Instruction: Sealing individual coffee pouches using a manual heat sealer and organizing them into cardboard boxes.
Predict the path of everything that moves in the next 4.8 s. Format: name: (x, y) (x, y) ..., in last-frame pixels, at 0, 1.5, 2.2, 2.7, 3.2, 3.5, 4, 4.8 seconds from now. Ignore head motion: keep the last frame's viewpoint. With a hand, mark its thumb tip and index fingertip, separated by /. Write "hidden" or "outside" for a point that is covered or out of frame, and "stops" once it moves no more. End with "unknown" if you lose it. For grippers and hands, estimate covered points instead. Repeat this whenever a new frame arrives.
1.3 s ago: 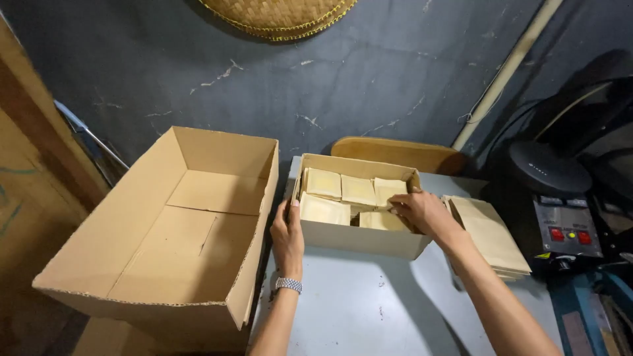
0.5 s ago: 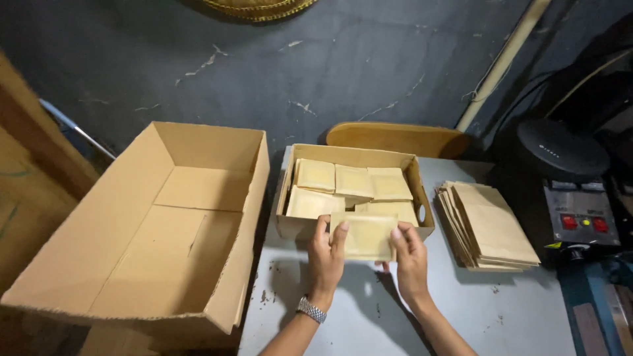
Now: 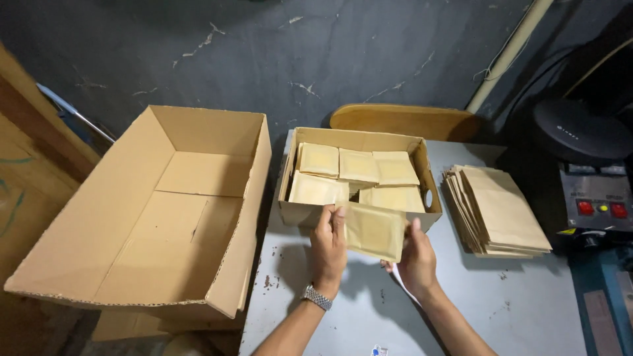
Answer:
tan coffee pouch: (374, 232) (396, 239) (460, 286) (570, 317) outside outside (632, 328) outside
blue heat sealer with lever: (608, 302) (608, 302) (608, 302) (608, 302) outside outside outside outside
left hand: (339, 211)/(345, 221) (389, 243)/(374, 252) (462, 276)/(445, 288) (543, 304)/(548, 310) (620, 322)/(624, 323) (620, 323)/(619, 324) (592, 300)/(588, 290) (594, 326)/(614, 305)
right hand: (416, 219)/(377, 225) (417, 256)/(414, 270) (481, 313)/(476, 327) outside outside outside outside outside

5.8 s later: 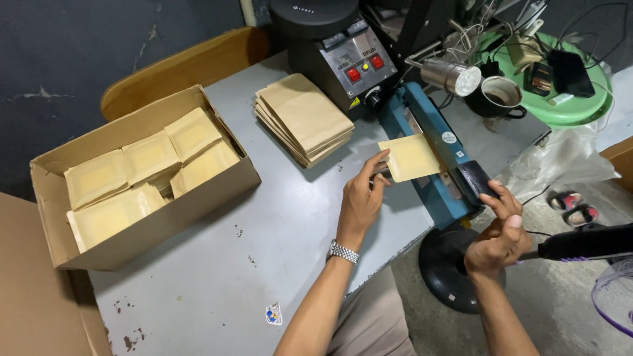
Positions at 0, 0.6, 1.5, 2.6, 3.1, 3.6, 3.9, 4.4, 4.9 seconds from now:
left hand: (378, 176)/(386, 151) (382, 179)/(390, 157) (389, 179)/(395, 158) (374, 162)/(376, 159) (397, 155)/(392, 150) (381, 161)/(385, 150) stops
right hand: (516, 219)/(484, 198) (514, 220)/(482, 199) (512, 222)/(481, 200) (516, 168)/(511, 163) (501, 186)/(504, 176) (488, 200)/(489, 197) stops

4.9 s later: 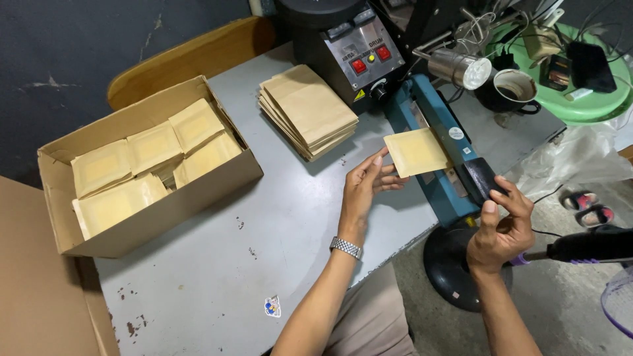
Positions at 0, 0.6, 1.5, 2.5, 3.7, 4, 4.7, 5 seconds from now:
tan coffee pouch: (416, 152) (415, 157) (304, 192) (211, 236) (211, 235) (209, 236) (196, 238) (180, 228)
left hand: (381, 160)/(386, 146) (398, 175)/(388, 154) (306, 231)/(290, 206) (189, 218)/(194, 226) (196, 223)/(197, 232) (183, 224)/(194, 235) (165, 228)/(180, 237) (167, 228)/(170, 233)
right hand: (491, 201)/(494, 192) (492, 201)/(494, 192) (315, 180)/(310, 167) (203, 206)/(209, 208) (197, 216)/(209, 216) (201, 214)/(208, 214) (199, 218)/(204, 218) (204, 230)/(209, 232)

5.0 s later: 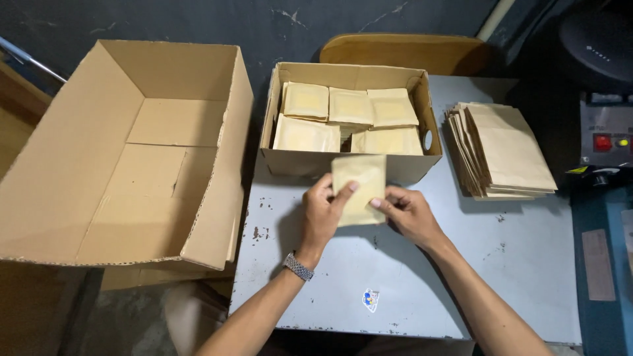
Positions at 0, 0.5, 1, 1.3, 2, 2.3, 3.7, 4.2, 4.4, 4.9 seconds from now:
tan coffee pouch: (359, 190) (370, 177) (383, 206) (372, 208) (374, 210) (373, 212) (377, 221) (367, 211) (370, 224) (370, 190)
left hand: (358, 184)/(352, 189) (373, 214)/(351, 172) (361, 193)/(365, 189) (376, 220)/(379, 206) (367, 193)/(356, 199) (365, 193)/(357, 196) (367, 195)/(367, 199) (355, 185)/(357, 190) (368, 197)/(362, 198) (365, 193)/(355, 184)
right hand: (372, 203)/(372, 206) (374, 205)/(378, 191) (393, 209)/(383, 174) (381, 202)/(384, 193) (376, 193)/(381, 195) (376, 190)/(380, 198) (377, 196)/(381, 192) (391, 182)/(383, 194) (395, 180)/(384, 195) (371, 199)/(374, 195)

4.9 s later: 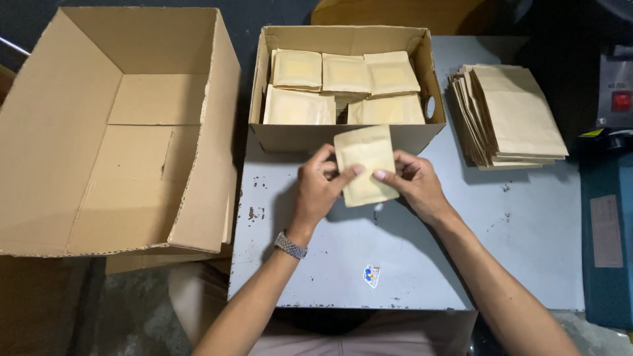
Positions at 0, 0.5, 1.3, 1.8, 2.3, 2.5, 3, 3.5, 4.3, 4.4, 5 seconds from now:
tan coffee pouch: (367, 165) (369, 140) (379, 185) (374, 180) (378, 187) (407, 199) (482, 219) (480, 220) (480, 220) (476, 217) (487, 197)
left hand: (362, 169)/(351, 159) (368, 177)/(347, 150) (352, 172)/(368, 151) (351, 162)/(348, 130) (343, 151)/(347, 135) (341, 149)/(350, 142) (354, 157)/(359, 156) (350, 158)/(354, 155) (353, 161)/(354, 154) (354, 161)/(354, 152) (340, 159)/(342, 150)
right hand: (368, 175)/(371, 170) (384, 168)/(387, 146) (394, 166)/(390, 169) (378, 184)/(379, 159) (382, 190)/(380, 156) (411, 200)/(411, 167) (499, 208)/(509, 192) (503, 175)/(501, 135) (488, 204)/(497, 176) (464, 235)/(480, 207) (465, 213)/(481, 190)

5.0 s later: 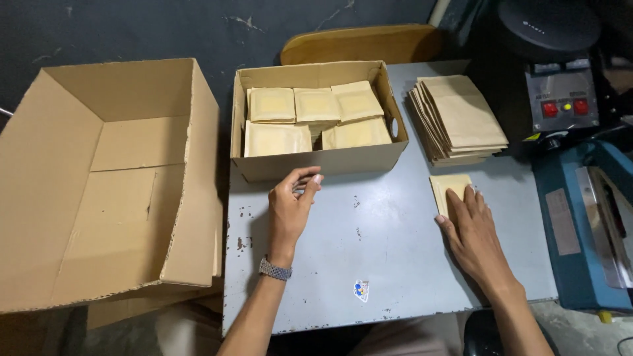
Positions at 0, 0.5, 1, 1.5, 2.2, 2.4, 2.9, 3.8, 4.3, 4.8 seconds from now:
tan coffee pouch: (356, 134) (356, 134) (344, 134) (344, 125) (339, 188) (355, 174) (329, 177) (338, 169) (369, 190) (402, 196)
left hand: (319, 179)/(320, 171) (305, 175)/(304, 164) (303, 176)/(301, 167) (279, 171)/(306, 165) (303, 174)/(305, 189) (302, 180)/(292, 173) (318, 178)/(321, 184) (310, 179)/(324, 191) (345, 194)/(349, 210) (381, 197)/(389, 208)
right hand: (437, 216)/(448, 194) (389, 147)/(384, 125) (323, 133)/(322, 122) (375, 121)/(362, 130) (346, 184)/(345, 181) (360, 180)/(368, 176) (370, 178)/(382, 157) (368, 174)/(367, 182) (403, 171)/(393, 169) (450, 225)/(442, 227)

